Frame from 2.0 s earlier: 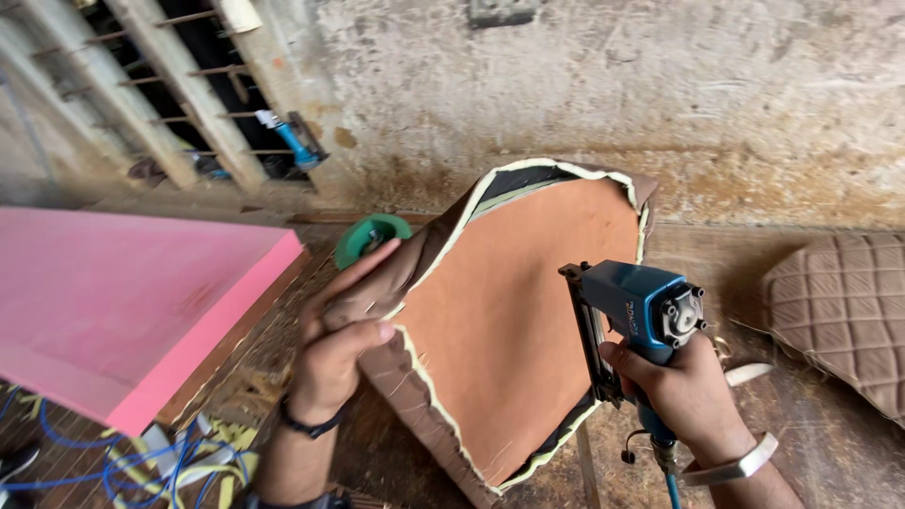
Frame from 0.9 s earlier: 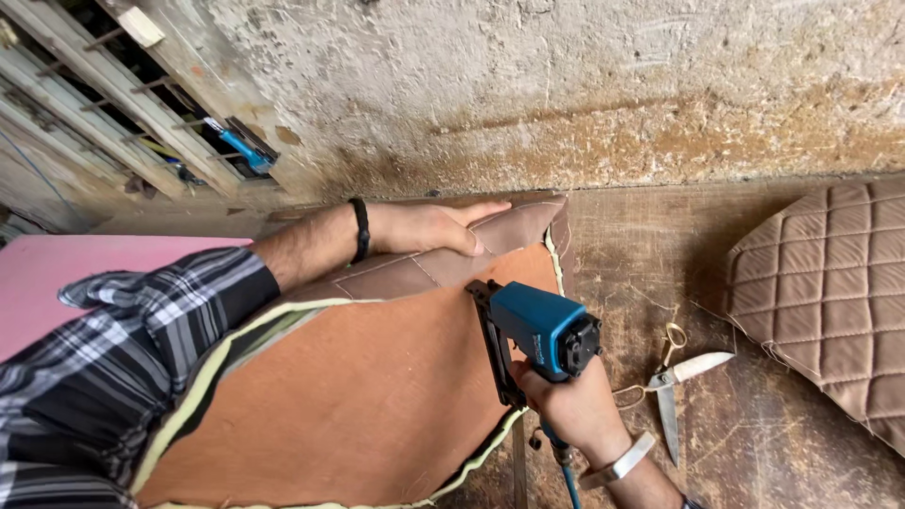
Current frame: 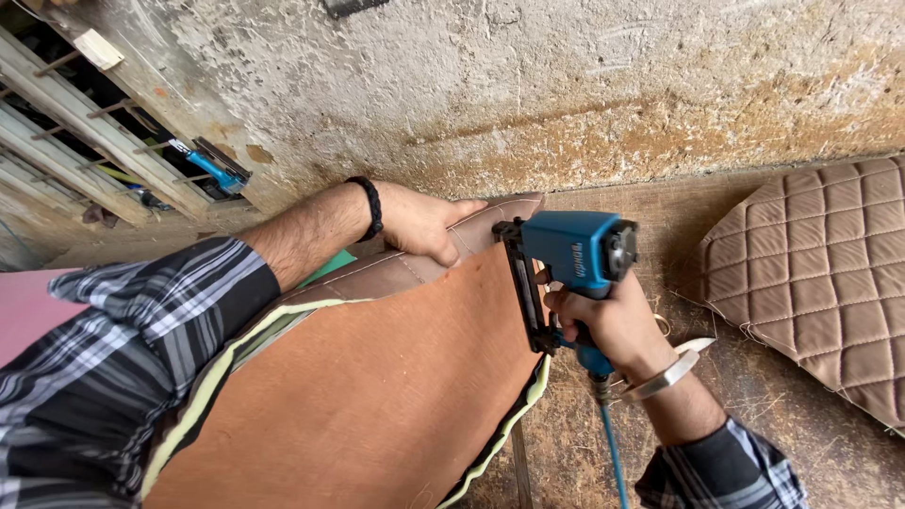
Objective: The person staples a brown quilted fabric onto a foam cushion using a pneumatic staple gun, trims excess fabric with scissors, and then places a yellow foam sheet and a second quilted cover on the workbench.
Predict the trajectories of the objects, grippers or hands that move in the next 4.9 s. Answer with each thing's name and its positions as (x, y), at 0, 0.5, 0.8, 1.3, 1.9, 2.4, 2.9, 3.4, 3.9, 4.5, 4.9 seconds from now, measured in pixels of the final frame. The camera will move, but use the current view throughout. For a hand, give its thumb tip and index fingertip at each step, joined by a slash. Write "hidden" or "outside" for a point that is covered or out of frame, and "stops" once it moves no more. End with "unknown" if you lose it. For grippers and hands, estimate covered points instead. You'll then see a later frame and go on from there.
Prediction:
plywood-backed cushion with brown quilted fabric: (361, 385) (349, 387) (356, 382) (333, 392) (329, 392) (330, 386) (323, 388) (315, 396) (286, 383) (264, 402) (276, 387)
blue pneumatic staple gun: (568, 271) (535, 296) (462, 370) (507, 328) (451, 337) (378, 405) (401, 335) (360, 371) (309, 436) (328, 427) (239, 432)
left hand: (453, 266)/(484, 197) (453, 229)/(459, 213) (361, 233)/(413, 239) (374, 292)/(403, 217) (366, 319)/(395, 206) (249, 285)/(313, 250) (291, 320)/(316, 228) (289, 371)/(307, 225) (197, 363)/(233, 276) (198, 375)/(211, 267) (202, 416)/(225, 275)
right hand: (561, 311)/(547, 266) (526, 332)/(516, 287) (459, 410)/(460, 395) (507, 357)/(497, 306) (445, 356)/(445, 305) (403, 434)/(407, 417) (420, 360)/(409, 319) (375, 400)/(379, 344) (328, 478)/(334, 453) (331, 458)/(344, 409) (283, 449)/(295, 376)

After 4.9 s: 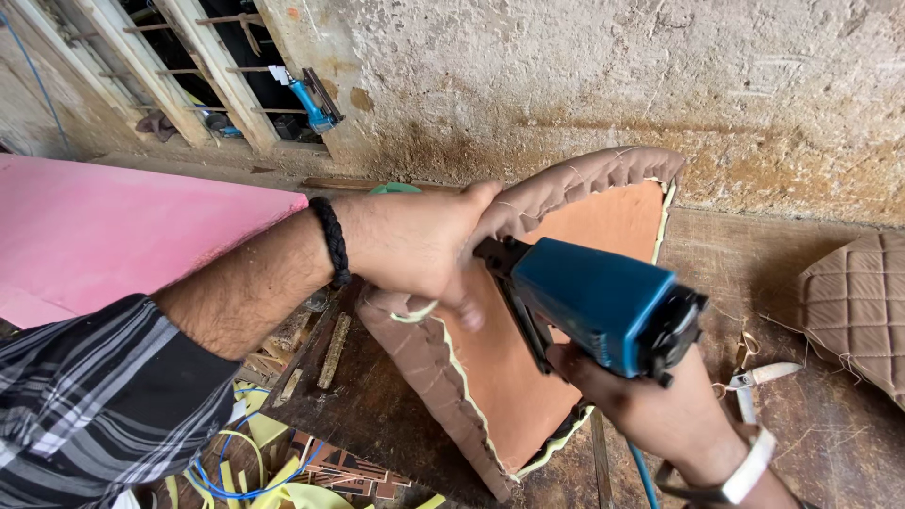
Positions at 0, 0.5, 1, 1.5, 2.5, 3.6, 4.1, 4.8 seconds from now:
plywood-backed cushion with brown quilted fabric: (516, 304) (518, 292) (529, 308) (531, 311) (533, 306) (555, 231) (512, 312) (556, 295)
blue pneumatic staple gun: (594, 314) (576, 316) (614, 308) (625, 301) (673, 459) stops
left hand: (455, 315)/(463, 195) (473, 176)/(515, 175) (473, 184)/(513, 185) (464, 207)/(505, 187) (451, 336)/(419, 309) (346, 277)/(320, 254) (482, 284)/(451, 210) (558, 152)/(562, 120)
right hand: (558, 353)/(573, 290) (557, 380)/(556, 325) (585, 355)/(591, 323) (606, 354)/(604, 296) (647, 416)/(664, 398) (764, 179)/(759, 178) (614, 303)/(621, 302) (615, 179)/(607, 215)

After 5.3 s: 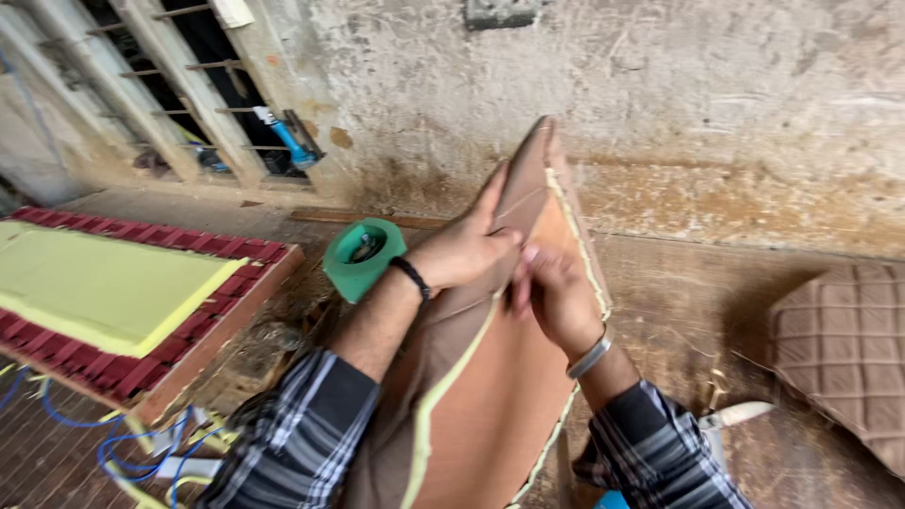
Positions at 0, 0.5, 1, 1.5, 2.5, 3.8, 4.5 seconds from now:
plywood-backed cushion with brown quilted fabric: (488, 346) (486, 350) (477, 354) (484, 368) (501, 336) (503, 347) (502, 349)
blue pneumatic staple gun: (611, 500) (608, 497) (614, 326) (603, 266) (619, 418) (629, 462) (590, 396)
left hand: (519, 234)/(504, 162) (498, 241)/(485, 161) (503, 248)/(488, 165) (500, 264)/(485, 170) (514, 250)/(493, 178) (480, 329)/(468, 238) (471, 331)/(460, 245)
right hand: (535, 264)/(521, 284) (612, 507)/(634, 503) (604, 336)/(608, 314) (574, 259)/(579, 236) (603, 428)/(613, 406) (514, 364)/(505, 373) (573, 418)/(578, 402)

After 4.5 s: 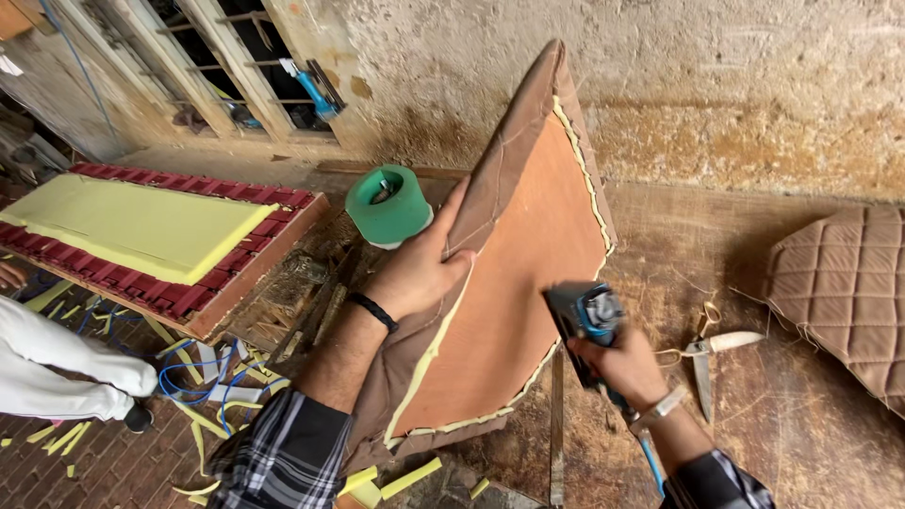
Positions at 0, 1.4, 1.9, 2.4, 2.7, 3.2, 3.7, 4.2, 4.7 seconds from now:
plywood-backed cushion with brown quilted fabric: (502, 269) (500, 268) (516, 262) (492, 234) (485, 222) (490, 216) (511, 218) (523, 210) (527, 207)
blue pneumatic staple gun: (591, 322) (577, 364) (596, 416) (596, 416) (596, 416) (608, 411) (589, 373) (550, 253) (527, 281)
left hand: (473, 253)/(461, 173) (484, 247)/(462, 171) (518, 225)/(506, 162) (399, 289)/(419, 236) (444, 274)/(425, 220) (464, 258)/(435, 187) (473, 263)/(453, 190) (486, 269)/(466, 183) (480, 282)/(457, 188)
right hand: (575, 344)/(581, 332) (577, 387)/(589, 360) (480, 330)/(467, 352) (453, 303)/(446, 298) (469, 270)/(461, 276) (563, 421)/(592, 384) (580, 390)/(588, 382) (538, 265)/(546, 254) (526, 293)/(527, 262)

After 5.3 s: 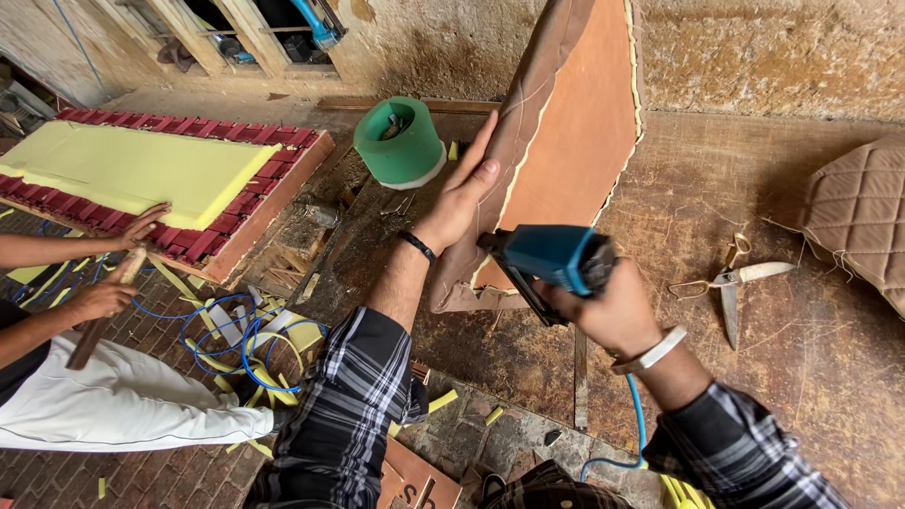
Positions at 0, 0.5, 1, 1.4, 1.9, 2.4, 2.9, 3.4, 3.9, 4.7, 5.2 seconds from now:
plywood-backed cushion with brown quilted fabric: (552, 156) (552, 154) (550, 152) (559, 148) (554, 148) (531, 163) (498, 188) (563, 261) stops
blue pneumatic staple gun: (549, 266) (543, 279) (552, 288) (555, 300) (533, 331) (583, 350) (644, 366) (699, 338) (709, 358) (754, 393) (707, 394)
left hand: (491, 160)/(491, 115) (489, 166)/(485, 120) (505, 192)/(483, 117) (508, 198)/(490, 120) (511, 203)/(496, 123) (485, 193)/(468, 124) (438, 228)/(427, 182) (523, 381)/(532, 386) (656, 386)/(649, 316) (689, 378)/(679, 408) (612, 373)/(609, 374)
right hand: (544, 287)/(543, 258) (537, 302)/(541, 277) (542, 294)/(533, 291) (546, 307)/(545, 305) (538, 357)/(544, 332) (578, 374)/(581, 356) (631, 381)/(637, 367) (705, 340)/(679, 328) (705, 367)/(674, 349) (761, 404)/(728, 385) (682, 407)/(676, 396)

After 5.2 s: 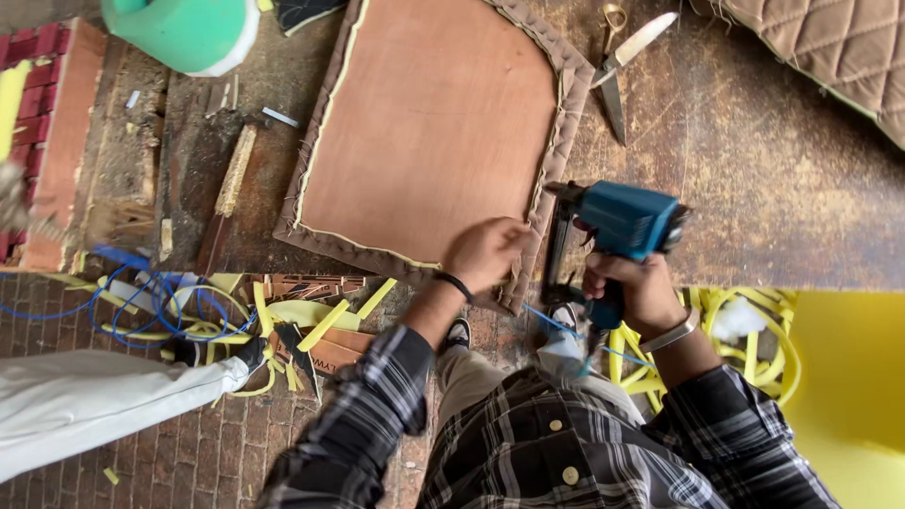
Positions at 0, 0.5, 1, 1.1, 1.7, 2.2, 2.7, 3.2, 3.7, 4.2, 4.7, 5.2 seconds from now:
plywood-backed cushion with brown quilted fabric: (431, 127) (410, 124) (421, 127) (423, 126) (433, 130) (423, 127) (426, 137) (408, 151) (452, 148) (462, 148) (426, 155) (423, 154)
blue pneumatic staple gun: (615, 240) (529, 322) (518, 305) (519, 303) (495, 298) (502, 299) (522, 312) (613, 264) (688, 208) (725, 215) stops
large tailor scissors: (608, 68) (608, 68) (608, 68) (608, 68) (608, 68) (608, 68) (608, 68) (608, 68) (608, 68) (608, 68) (614, 67) (609, 128)
left hand: (520, 237)/(519, 234) (469, 250)/(467, 242) (465, 245)/(472, 241) (460, 240)/(473, 237) (375, 264)/(389, 213) (426, 270)/(431, 232) (404, 243)/(420, 232) (478, 264)/(472, 264) (506, 257)/(497, 263) (513, 267)/(505, 274) (464, 259)/(464, 272) (469, 209)/(468, 218)
right hand: (593, 259)/(586, 245) (500, 347)/(511, 347) (479, 323)/(492, 326) (478, 322)/(491, 325) (460, 319)/(476, 321) (455, 309)/(466, 302) (477, 321)/(486, 322) (571, 286)/(610, 257) (653, 223)/(665, 190) (572, 222)/(596, 184) (552, 91)/(569, 71) (593, 160)/(608, 159)

